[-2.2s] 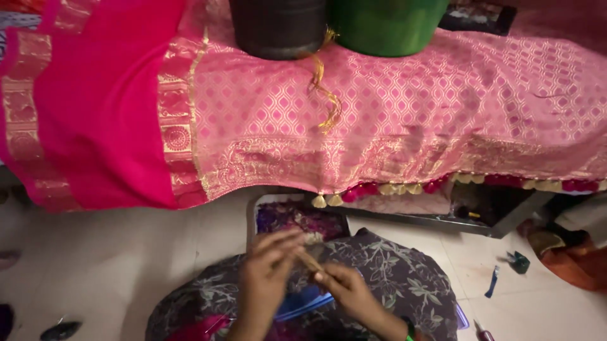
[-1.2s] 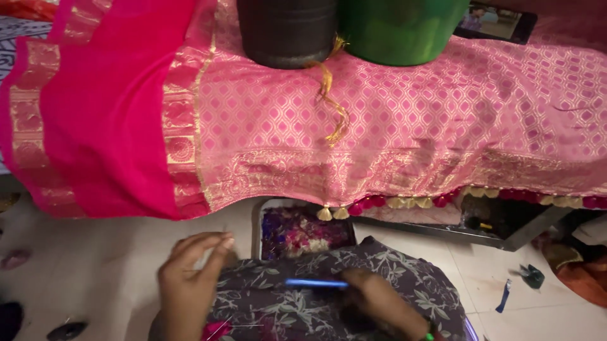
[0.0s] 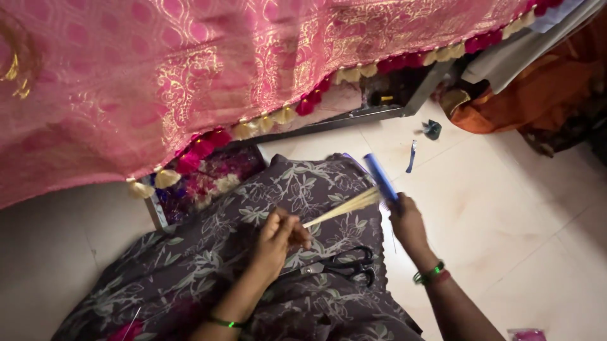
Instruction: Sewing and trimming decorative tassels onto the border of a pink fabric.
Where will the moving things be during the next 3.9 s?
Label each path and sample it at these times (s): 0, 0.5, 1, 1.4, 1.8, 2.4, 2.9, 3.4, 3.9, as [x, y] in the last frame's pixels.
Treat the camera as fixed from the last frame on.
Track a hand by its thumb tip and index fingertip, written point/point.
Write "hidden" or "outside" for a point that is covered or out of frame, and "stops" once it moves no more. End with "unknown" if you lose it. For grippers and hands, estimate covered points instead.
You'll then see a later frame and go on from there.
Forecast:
blue plastic comb: [382, 180] [359, 189] [365, 183] [329, 215] [374, 180] [378, 176] [384, 170] [380, 169] [372, 173]
cream silk thread bundle: [343, 208] [326, 214] [319, 216] [321, 216] [324, 211] [324, 215] [321, 221] [315, 214] [285, 223]
left hand: [291, 219]/[293, 224] [271, 225]/[274, 228] [258, 230]/[262, 232] [261, 232]/[263, 236] [270, 234]/[271, 239] [265, 235]/[268, 239] [257, 233]/[262, 238] [257, 230]/[257, 235] [207, 224]/[215, 230]
right hand: [388, 207]/[392, 200] [386, 209]/[387, 200] [387, 210]/[386, 201] [373, 224]/[364, 210] [379, 202]/[383, 191] [381, 201]/[383, 187] [389, 202]/[389, 187] [390, 200]/[389, 183] [384, 200]/[387, 183]

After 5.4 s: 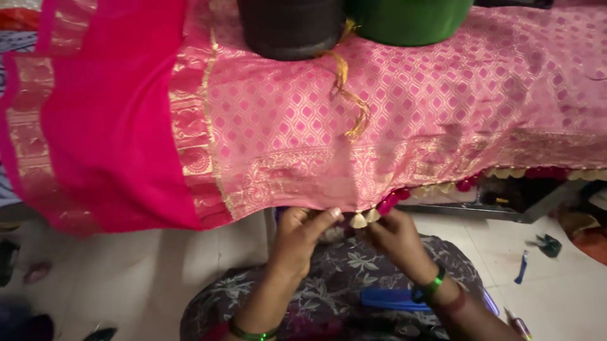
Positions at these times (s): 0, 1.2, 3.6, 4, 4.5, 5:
black-handled scissors: [418, 336] [418, 336] [459, 323] [480, 247] [464, 233] [464, 227]
cream silk thread bundle: [341, 225] [351, 233] hidden hidden hidden hidden
left hand: [334, 212]/[336, 205] [342, 225]/[344, 214] [357, 213]/[357, 213] [353, 217]/[350, 209] stops
right hand: [364, 225]/[360, 221] [364, 229]/[357, 225] [514, 336]/[503, 327] [510, 263]/[519, 262] [502, 269]/[500, 252] [499, 256]/[496, 245]

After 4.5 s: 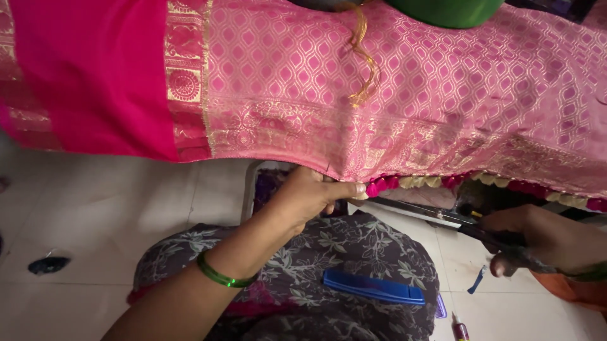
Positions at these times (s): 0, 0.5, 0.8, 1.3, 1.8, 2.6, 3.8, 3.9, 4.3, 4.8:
black-handled scissors: [463, 226] [466, 221] [476, 233] [454, 246] [387, 316] stops
cream silk thread bundle: hidden hidden hidden hidden [335, 195] [346, 189] [410, 132] [445, 111] [453, 120] [389, 161]
left hand: [361, 188]/[358, 178] [361, 190]/[356, 178] [359, 190]/[357, 166] [360, 182]/[359, 161] [328, 174]/[333, 189] [330, 178]/[343, 188] [329, 173]/[338, 182] [333, 170]/[334, 188] [332, 173]/[344, 174] [323, 189]/[328, 178]
right hand: [491, 268]/[493, 251] [491, 255]/[489, 244] [498, 270]/[487, 247] [482, 280]/[467, 254] [390, 289]/[379, 277] [367, 179]/[373, 170] [549, 56]/[549, 55] unknown

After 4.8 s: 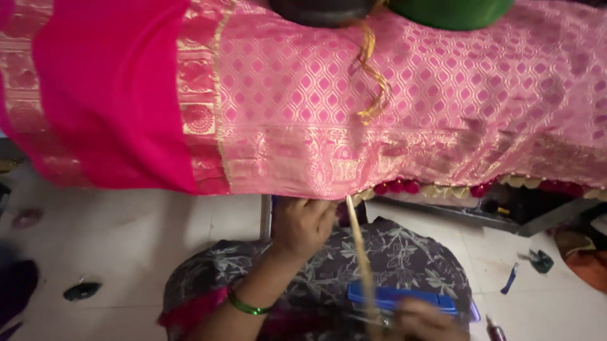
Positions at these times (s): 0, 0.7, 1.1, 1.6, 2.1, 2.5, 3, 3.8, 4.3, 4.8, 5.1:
blue plastic comb: [401, 297] [401, 297] [401, 297] [402, 309] [422, 262] [414, 259] [413, 232] [416, 222] [409, 249] [409, 234] [391, 301]
cream silk thread bundle: [398, 170] [330, 218] [348, 228] [338, 221] [342, 218] [335, 214] [330, 232] [330, 233] [338, 218] [330, 235] [333, 234]
left hand: [333, 201]/[338, 190] [328, 214]/[329, 209] [350, 197]/[354, 189] [350, 197]/[353, 189] [346, 194]/[352, 187] [343, 188]/[347, 191] [344, 191]/[347, 179] [342, 193]/[347, 186] [345, 193]/[348, 187] [346, 193]/[346, 183] [344, 196]/[345, 200]

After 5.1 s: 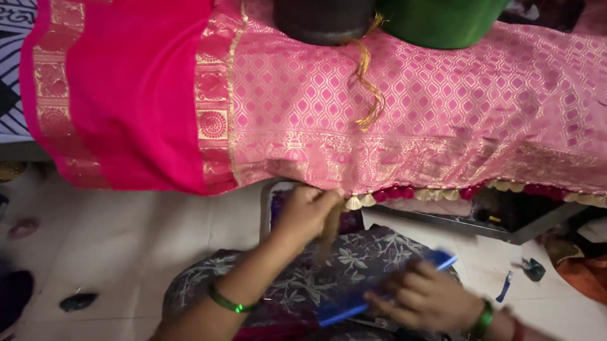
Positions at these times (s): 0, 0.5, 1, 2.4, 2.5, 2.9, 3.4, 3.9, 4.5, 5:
blue plastic comb: [387, 289] [394, 316] [394, 316] [394, 316] [402, 286] [414, 249] [413, 243] [409, 223] [391, 264] [388, 290]
cream silk thread bundle: [329, 232] [343, 219] [340, 220] [332, 229] [330, 231] [331, 226] [332, 228] [325, 224] [326, 222] [320, 218]
left hand: [339, 194]/[341, 199] [338, 224]/[351, 230] [340, 203]/[344, 205] [343, 201]/[347, 200] [341, 200]/[347, 199] [343, 203]/[349, 197] [340, 201]/[344, 199] [336, 196]/[342, 188] [335, 191]/[338, 181] [347, 191]/[347, 185]
right hand: [394, 310]/[369, 296] [361, 212]/[344, 215] [343, 222]/[345, 216] unknown

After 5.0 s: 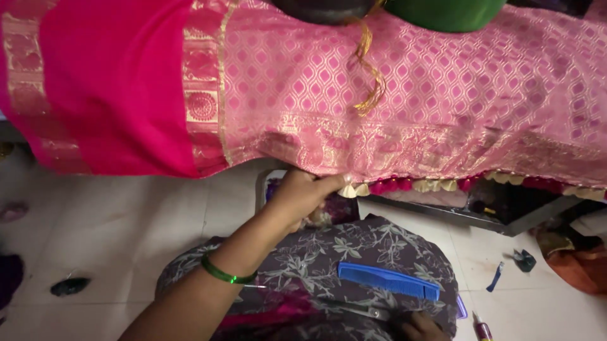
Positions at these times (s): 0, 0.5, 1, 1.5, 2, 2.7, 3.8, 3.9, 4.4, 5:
black-handled scissors: [387, 315] [436, 323] [443, 235] [441, 233] [435, 252] hidden hidden hidden hidden hidden
cream silk thread bundle: [318, 208] [294, 228] [294, 227] [289, 227] [288, 230] [333, 200] [337, 205] [336, 207] [334, 220] [331, 210]
left hand: [346, 181]/[346, 175] [346, 187]/[347, 164] [345, 192]/[346, 166] [344, 189]/[342, 172] [346, 185]/[344, 163] [334, 197]/[339, 203] [339, 202]/[327, 197] [333, 192]/[329, 186] [341, 189]/[346, 185] [343, 189]/[344, 185]
right hand: outside outside/[464, 336] [474, 287]/[476, 265] [468, 279]/[476, 260] [460, 293]/[451, 263] [355, 233]/[348, 215] [340, 190]/[337, 193] [344, 196]/[337, 195] [417, 148]/[421, 148] [398, 35]/[401, 31]

